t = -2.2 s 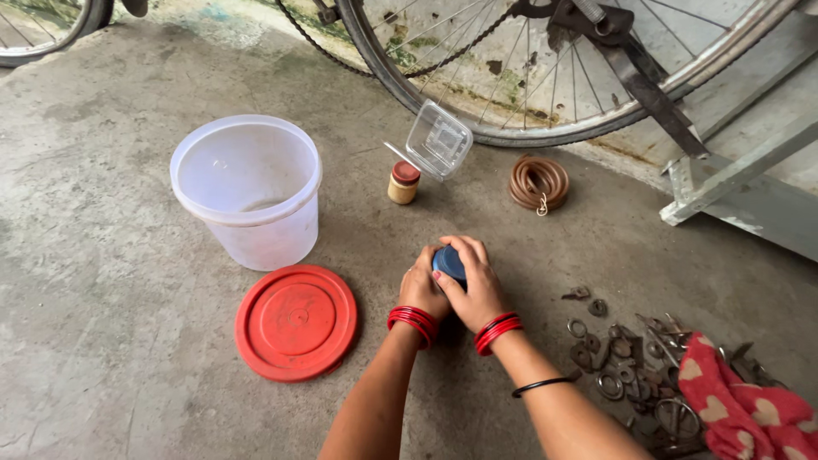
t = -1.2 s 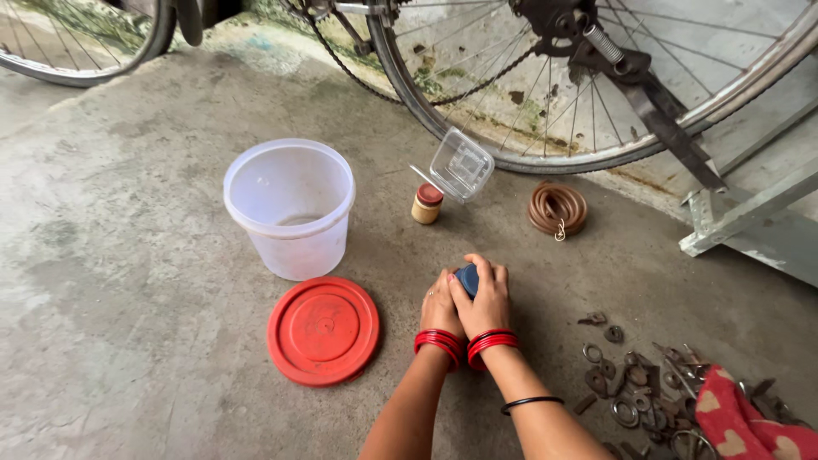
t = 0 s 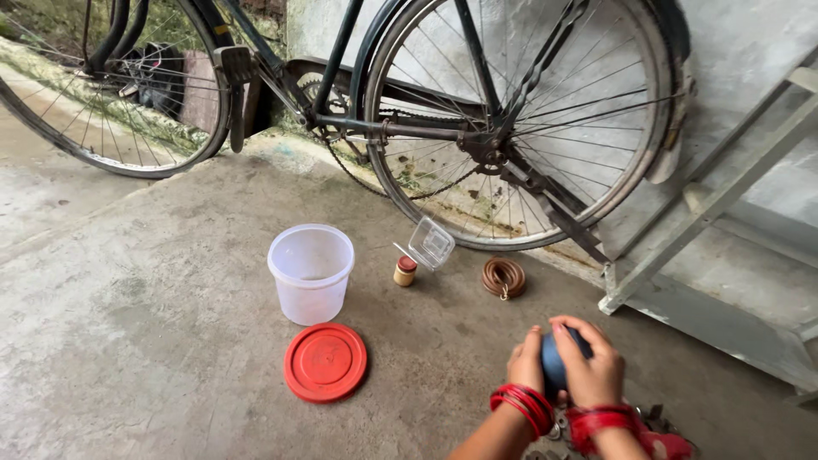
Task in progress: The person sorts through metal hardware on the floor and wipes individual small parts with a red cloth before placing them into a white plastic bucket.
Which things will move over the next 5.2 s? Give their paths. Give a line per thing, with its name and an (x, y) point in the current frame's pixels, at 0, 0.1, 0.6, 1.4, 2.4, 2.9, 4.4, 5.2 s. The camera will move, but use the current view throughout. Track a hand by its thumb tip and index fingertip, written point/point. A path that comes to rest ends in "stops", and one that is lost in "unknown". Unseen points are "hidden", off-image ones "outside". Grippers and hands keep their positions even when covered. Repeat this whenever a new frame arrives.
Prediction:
blue jar: (560, 358) (547, 361) (530, 373) (507, 377) (507, 361) (531, 374) (541, 363) (540, 337)
red patterned cloth: (658, 442) (658, 442) (658, 442) (658, 442) (600, 352) (540, 348) (553, 360) (580, 336)
left hand: (533, 330)/(541, 342) (526, 328)/(530, 337) (509, 340)/(516, 348) (473, 344)/(485, 358) (478, 334)/(500, 342) (504, 341)/(512, 348) (538, 345)/(532, 335) (570, 340)/(547, 335)
right hand: (561, 330)/(558, 324) (557, 327)/(556, 324) (542, 343)/(544, 341) (515, 381)/(512, 344) (604, 366)/(613, 352) (550, 342)/(542, 339) (563, 358)/(548, 348) (565, 349)/(552, 338)

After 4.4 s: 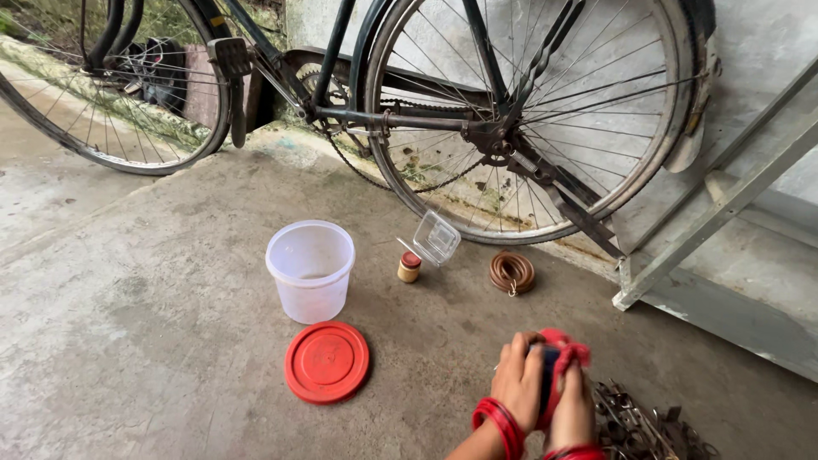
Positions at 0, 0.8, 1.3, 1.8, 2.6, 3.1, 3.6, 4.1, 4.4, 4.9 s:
blue jar: (546, 371) (544, 344) (562, 372) (531, 366) (486, 358) (427, 324) (395, 294) (389, 301) stops
red patterned cloth: (560, 364) (587, 340) (528, 398) (524, 342) (513, 383) (447, 333) (416, 295) (402, 276) (362, 276) (340, 290)
left hand: (543, 350)/(538, 339) (578, 346)/(553, 340) (592, 413)/(556, 325) (547, 415)/(523, 342) (507, 374)/(478, 339) (440, 343)/(419, 309) (408, 306)/(385, 282) (339, 302)/(337, 305) (279, 286)/(278, 294) (268, 269)/(262, 254)
right hand: (570, 362)/(555, 351) (572, 355)/(558, 342) (549, 388)/(537, 376) (543, 370)/(536, 362) (495, 398)/(497, 386) (451, 353)/(454, 341) (423, 309)/(411, 309) (401, 308)/(404, 303) (375, 293)/(382, 288) (371, 296)/(383, 288)

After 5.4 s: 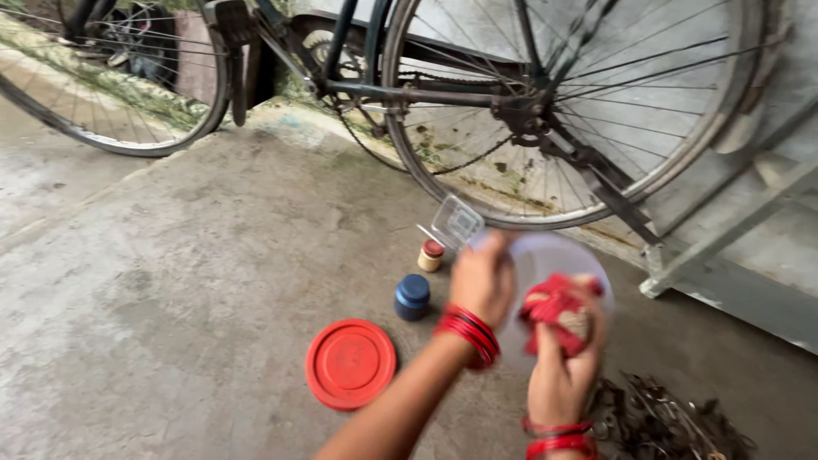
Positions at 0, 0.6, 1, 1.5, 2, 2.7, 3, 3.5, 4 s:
red patterned cloth: (559, 314) (540, 424) (487, 386) (518, 361) (533, 394) (558, 452) (621, 363) (570, 344) (547, 343)
white plastic bucket: (543, 294) (549, 406) (548, 406) (557, 407) (548, 403) (544, 395) (549, 374) (529, 388) (525, 405)
left hand: (501, 266)/(513, 243) (582, 379)/(596, 364) (592, 387)/(594, 371) (623, 408)/(616, 391) (594, 371)/(591, 360) (578, 354)/(577, 334) (561, 394)/(564, 366) (545, 353)/(525, 337) (531, 352)/(511, 346)
right hand: (546, 319)/(551, 299) (536, 409)/(527, 402) (507, 418)/(499, 409) (523, 408)/(519, 396) (528, 439)/(522, 420) outside/(546, 441) (614, 390)/(611, 369) (566, 366)/(560, 354) (543, 361)/(539, 349)

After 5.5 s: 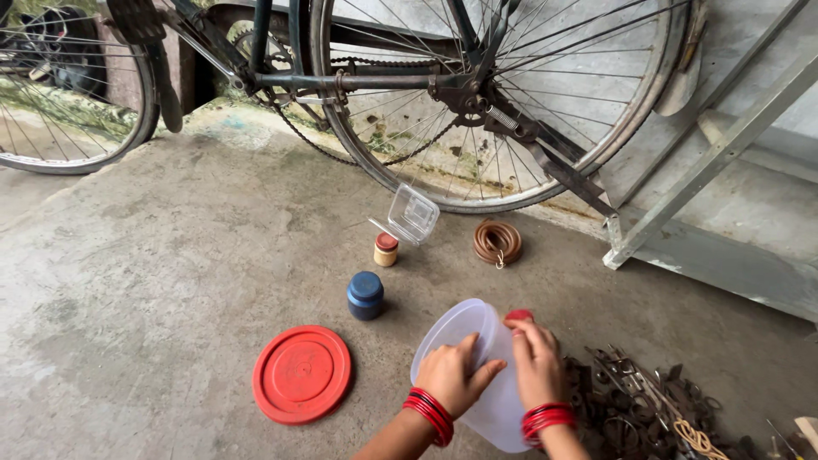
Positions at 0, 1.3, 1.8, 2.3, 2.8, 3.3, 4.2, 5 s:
red patterned cloth: (519, 318) (477, 422) (485, 395) (499, 396) (497, 400) (497, 401) (502, 396) (526, 414)
white plastic bucket: (478, 373) (490, 302) stops
short metal cylinder part: hidden hidden hidden hidden hidden hidden (616, 363) (524, 326)
left hand: (500, 367)/(475, 339) (473, 355)/(466, 295) (455, 384)/(445, 365) (500, 390)/(482, 360) (543, 419)/(515, 374) (540, 431)/(519, 380) (551, 414)/(522, 373) (522, 339)/(523, 335)
right hand: (521, 337)/(516, 329) (491, 431)/(483, 413) (484, 394)/(499, 375) (483, 423)/(511, 377) (557, 423)/(575, 389) (626, 386)/(643, 363) (627, 351)/(637, 343) (546, 394)/(540, 374)

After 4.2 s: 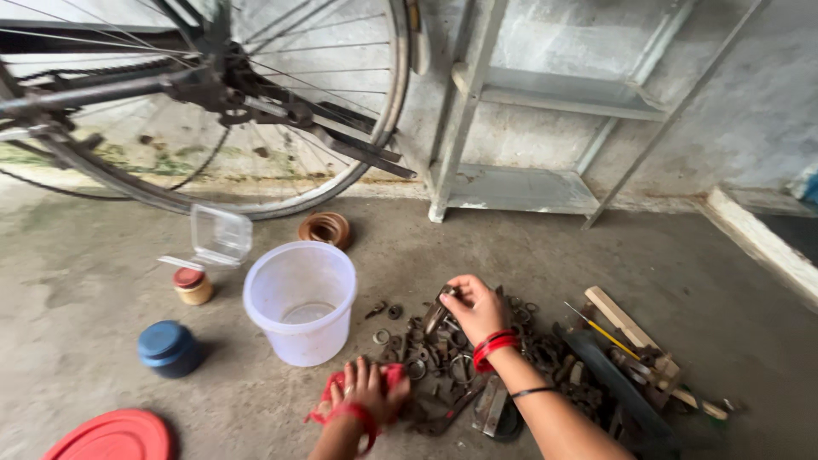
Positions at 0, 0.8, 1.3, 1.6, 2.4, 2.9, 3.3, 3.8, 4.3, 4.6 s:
red patterned cloth: (358, 391) (374, 400) (396, 325) (407, 314) (396, 331) (396, 317) (365, 321) (370, 323) (367, 322) (383, 316)
short metal cylinder part: (440, 312) (361, 311) (368, 325) (390, 330) hidden hidden hidden hidden hidden hidden
left hand: (405, 385)/(374, 358) (361, 326)/(365, 320) (372, 338)/(365, 329) (397, 339)/(391, 319) (387, 316)/(377, 303) (380, 317)/(393, 301) (363, 311)/(386, 309) (376, 326)/(393, 319) (378, 327)/(390, 312) (386, 333)/(397, 317)
right hand: (444, 297)/(451, 286) (387, 371)/(377, 354) (408, 343)/(413, 318) (411, 312)/(417, 292) (411, 320)/(407, 317) (402, 320)/(399, 302) (381, 341)/(377, 309) (386, 347)/(381, 319) (386, 347)/(381, 319) (392, 352)/(387, 323)

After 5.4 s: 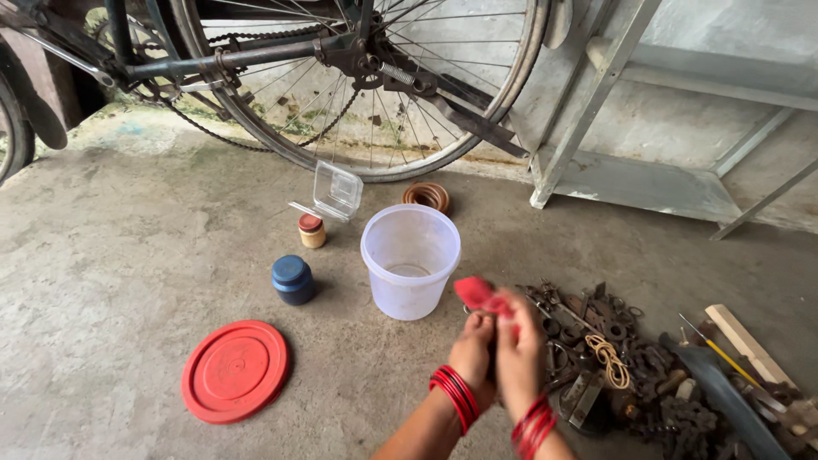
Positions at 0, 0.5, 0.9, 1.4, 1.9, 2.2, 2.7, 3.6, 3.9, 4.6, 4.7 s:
red patterned cloth: (481, 298) (474, 355) (454, 363) (443, 375) (460, 387) (447, 382) (457, 367) (489, 322) (490, 334) (502, 322) (487, 338)
short metal cylinder part: hidden (455, 302) (439, 226) hidden hidden hidden hidden hidden hidden hidden hidden
small dark metal part: hidden hidden hidden hidden hidden hidden hidden (475, 345) (478, 338) (488, 318) (477, 294)
left hand: (490, 318)/(500, 307) (460, 302)/(461, 295) (444, 229)/(446, 211) (438, 254)/(456, 247) (496, 323)/(498, 308) (485, 323)/(488, 310) (449, 328)/(453, 322) (473, 346)/(476, 338) (476, 337)/(485, 328) (476, 313)/(483, 311) (463, 280)/(473, 280)
right hand: (506, 318)/(501, 295) (473, 361)/(469, 338) (464, 372)/(458, 361) (459, 391)/(453, 372) (467, 404)/(462, 380) (467, 406)/(464, 377) (470, 360)/(468, 342) (486, 321)/(487, 311) (485, 337)/(485, 320) (511, 308)/(509, 306) (500, 317)/(496, 318)

